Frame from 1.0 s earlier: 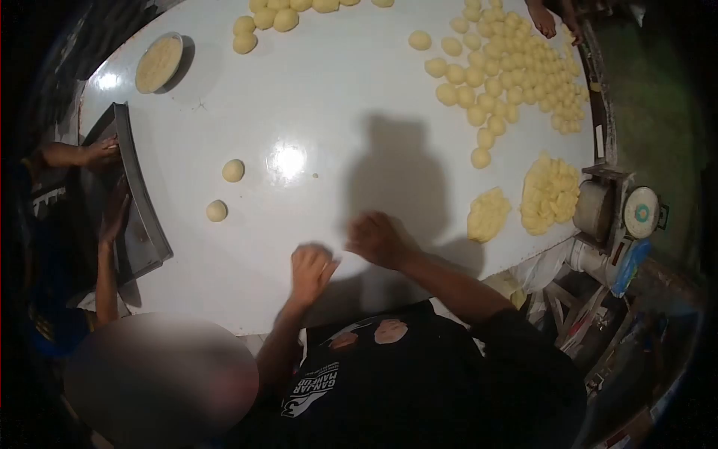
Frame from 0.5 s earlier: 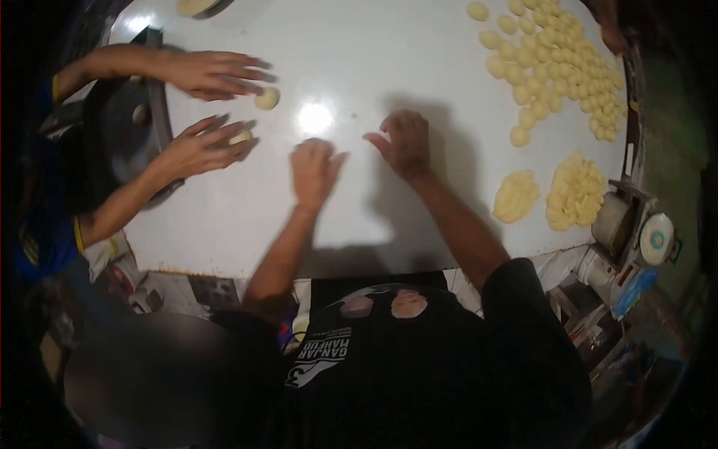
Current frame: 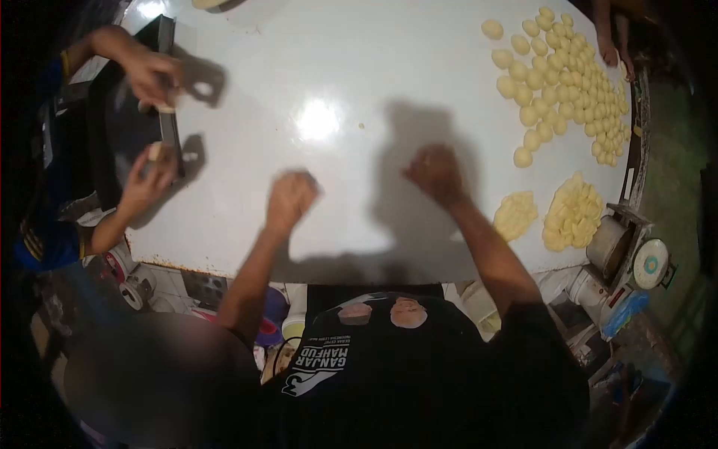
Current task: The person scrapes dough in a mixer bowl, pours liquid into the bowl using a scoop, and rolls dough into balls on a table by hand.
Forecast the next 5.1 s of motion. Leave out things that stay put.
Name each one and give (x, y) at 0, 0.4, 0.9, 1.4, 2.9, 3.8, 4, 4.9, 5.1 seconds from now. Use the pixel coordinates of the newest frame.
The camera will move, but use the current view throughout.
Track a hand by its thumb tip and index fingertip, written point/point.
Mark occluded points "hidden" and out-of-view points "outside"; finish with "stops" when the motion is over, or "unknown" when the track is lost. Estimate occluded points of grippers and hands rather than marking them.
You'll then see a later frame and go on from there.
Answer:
pale yellow dough ball: (297, 190) (299, 152) (278, 200) hidden hidden hidden hidden hidden hidden
pale yellow dough ball: (430, 167) (428, 140) (277, 94) (283, 91) hidden hidden hidden hidden hidden
pale yellow dough ball: hidden hidden hidden hidden hidden (304, 222) (325, 206) (293, 187) (263, 162)
pale yellow dough ball: hidden hidden hidden hidden (259, 166) (450, 176) (416, 168) (422, 157) (443, 128)
left hand: (330, 194)/(321, 194) (321, 158)/(314, 156) (292, 196)/(289, 188) (281, 230)/(257, 212) (282, 233)/(262, 215) (314, 215)/(305, 207) (341, 201)/(335, 199) (305, 177)/(297, 178) (289, 176)/(284, 177)
right hand: (392, 169)/(405, 162) (406, 147)/(416, 145) (270, 114)/(275, 82) (312, 184)/(311, 178) (259, 178)/(256, 155) (437, 176)/(449, 168) (396, 168)/(409, 166) (403, 151)/(417, 148) (419, 135)/(432, 135)

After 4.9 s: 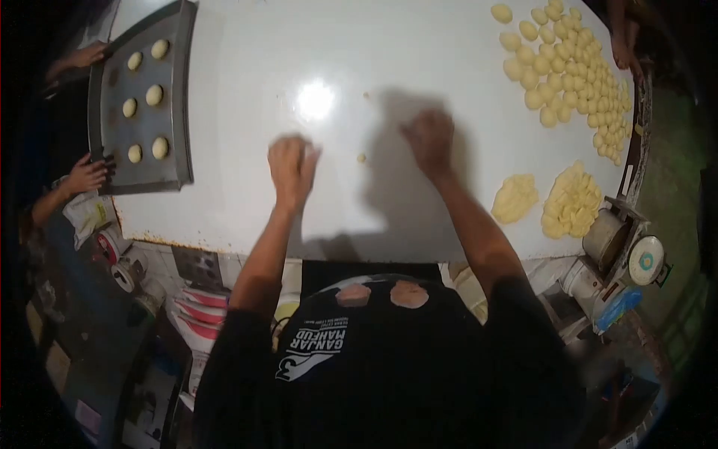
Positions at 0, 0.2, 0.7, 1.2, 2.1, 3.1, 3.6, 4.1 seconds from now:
pale yellow dough ball: (293, 155) (262, 129) (267, 161) hidden hidden hidden hidden hidden
pale yellow dough ball: (426, 130) (449, 102) (309, 46) (298, 40) (298, 40) hidden hidden hidden
pale yellow dough ball: hidden hidden hidden outside (333, 185) (296, 166) (219, 116) hidden
pale yellow dough ball: hidden hidden hidden outside (413, 152) (444, 135) (301, 45) (301, 45)
pale yellow dough ball: hidden hidden hidden hidden outside outside outside (418, 129)
left hand: (306, 145)/(297, 145) (288, 144)/(284, 145) (283, 162)/(276, 152) outside (335, 167)/(326, 168) (318, 158)/(310, 152) (236, 110)/(229, 105) outside
right hand: (408, 122)/(422, 121) (424, 109)/(437, 109) (299, 50)/(313, 30) outside (407, 137)/(427, 129) (422, 137)/(429, 124) outside (411, 119)/(420, 103)

